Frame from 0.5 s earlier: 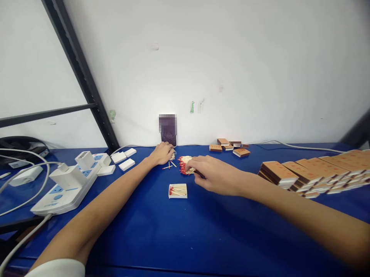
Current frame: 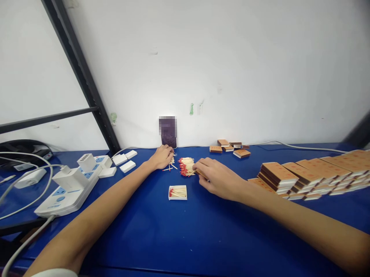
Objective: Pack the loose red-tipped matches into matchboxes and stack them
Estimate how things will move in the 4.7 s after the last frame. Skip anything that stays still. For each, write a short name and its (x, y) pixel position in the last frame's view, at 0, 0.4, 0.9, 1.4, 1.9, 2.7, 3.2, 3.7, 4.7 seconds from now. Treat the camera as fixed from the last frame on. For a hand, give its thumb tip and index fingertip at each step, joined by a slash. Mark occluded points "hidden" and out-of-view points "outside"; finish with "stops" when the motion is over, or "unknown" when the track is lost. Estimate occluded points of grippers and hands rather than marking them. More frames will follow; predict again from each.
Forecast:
orange matchbox sleeve: (199, 173) (206, 167) (211, 169) stops
red-tipped match: (174, 167) (174, 167) (177, 175) (180, 184) (179, 186) hidden hidden hidden hidden
red-tipped match: hidden (175, 168) (175, 168) (175, 168) (175, 168) (175, 168) (175, 168) (173, 176) (178, 185)
left hand: (172, 152)/(173, 154) (173, 154)/(175, 155) (172, 175)/(167, 176) (176, 184)/(171, 188) (177, 188)/(175, 191) (168, 171)/(170, 170) (170, 174)/(176, 169) (170, 173)/(169, 178) (175, 187)/(176, 187)
right hand: (202, 175)/(197, 176) (210, 170)/(206, 171) (184, 191)/(184, 186) (193, 186)/(193, 192) (194, 181)/(189, 178) (200, 173)/(197, 174) (197, 173)/(197, 174) (195, 175)/(196, 179) (195, 178)/(196, 179)

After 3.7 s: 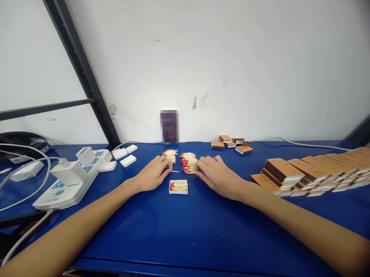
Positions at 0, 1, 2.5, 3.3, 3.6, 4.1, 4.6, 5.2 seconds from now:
red-tipped match: (175, 172) (181, 180) hidden hidden hidden hidden hidden hidden
red-tipped match: hidden hidden hidden (176, 172) (181, 180) hidden hidden hidden
left hand: (172, 168)/(170, 173) (177, 182)/(179, 183) (173, 169)/(172, 172) (172, 169)/(168, 174) (177, 180)/(174, 183) (178, 179)/(182, 177) (182, 176)/(182, 179) (175, 177)/(169, 184)
right hand: (197, 170)/(198, 174) (197, 173)/(198, 174) (192, 175)/(190, 178) (189, 178)/(191, 183) (200, 170)/(198, 172) (200, 173)/(199, 176) (199, 173)/(198, 175) (187, 182)/(185, 181)

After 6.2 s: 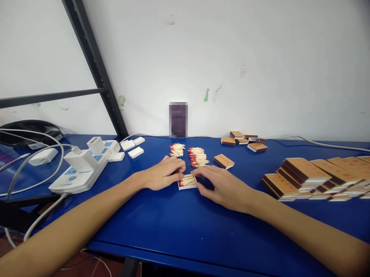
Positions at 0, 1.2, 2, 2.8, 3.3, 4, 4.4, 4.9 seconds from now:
few red-tipped matches: hidden hidden hidden (200, 169) (200, 170) (203, 176) (199, 175) (191, 173)
left hand: (185, 173)/(178, 176) (187, 176)/(186, 179) (185, 187)/(190, 174) (173, 159)/(175, 156) (175, 160)/(175, 158) (174, 159)/(174, 156) (175, 159)/(172, 161) (175, 158)/(172, 161)
right hand: (198, 184)/(192, 179) (197, 184)/(188, 181) (198, 180)/(192, 180) (207, 169)/(204, 172) (206, 170)/(200, 170) (208, 174)/(212, 181) (205, 175)/(208, 180) (197, 174)/(200, 178)

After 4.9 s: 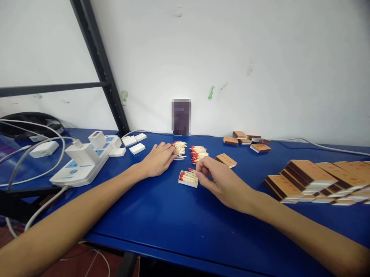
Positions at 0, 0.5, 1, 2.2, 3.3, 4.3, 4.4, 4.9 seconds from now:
red-tipped match: (179, 158) (186, 158) (190, 171) (189, 168) (188, 170) (190, 172) (190, 174) hidden
left hand: (177, 155)/(173, 159) (181, 157)/(178, 161) (184, 170)/(182, 174) (187, 172)/(183, 175) (186, 171)/(187, 174) (186, 171)/(188, 174) (188, 172)/(189, 175) (190, 184)/(185, 176)
right hand: (198, 172)/(201, 176) (191, 176)/(194, 181) (203, 174)/(200, 171) (200, 177)/(193, 173) (196, 181)/(188, 171) (197, 186)/(191, 166) (197, 186)/(191, 165) (197, 186)/(192, 177)

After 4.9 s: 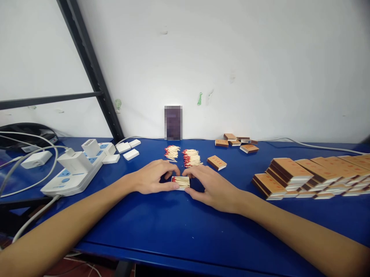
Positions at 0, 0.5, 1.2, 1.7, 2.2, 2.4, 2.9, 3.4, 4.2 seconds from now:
orange matchbox sleeve: (216, 162) (209, 170) (197, 183) (201, 180) (201, 183) (200, 183) (202, 182) (202, 181) (196, 183)
left hand: (181, 186)/(178, 180) (180, 187)/(181, 177) (180, 185)/(183, 175) (180, 183)/(191, 177) (182, 185)/(191, 176) (181, 184)/(189, 180) (182, 185)/(191, 181) (183, 184)/(192, 179) (188, 194)/(194, 175)
right hand: (188, 188)/(184, 180) (201, 169)/(200, 166) (204, 190)/(202, 185) (208, 186)/(207, 182) (210, 190)/(207, 184) (208, 189)/(206, 184) (210, 189)/(210, 185) (210, 188)/(209, 183) (203, 191)/(200, 185)

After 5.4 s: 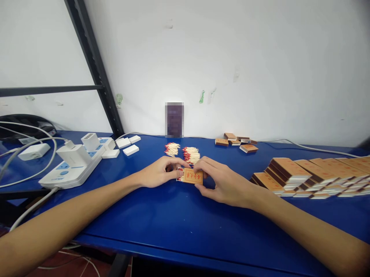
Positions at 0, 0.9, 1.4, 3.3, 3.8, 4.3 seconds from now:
orange matchbox sleeve: (193, 177) (191, 179) (192, 177) (263, 171) (265, 176) (265, 176)
empty white matchbox tray: (131, 149) (131, 149) (131, 149) hidden (135, 147) (135, 132)
left hand: (187, 174)/(191, 170) (185, 169)/(194, 172) (184, 167)/(192, 171) (157, 151)/(152, 149) (134, 152)/(139, 147) (138, 135)/(139, 131)
right hand: (201, 185)/(196, 178) (195, 189)/(192, 179) (198, 186)/(193, 177) (257, 181)/(273, 182) unknown

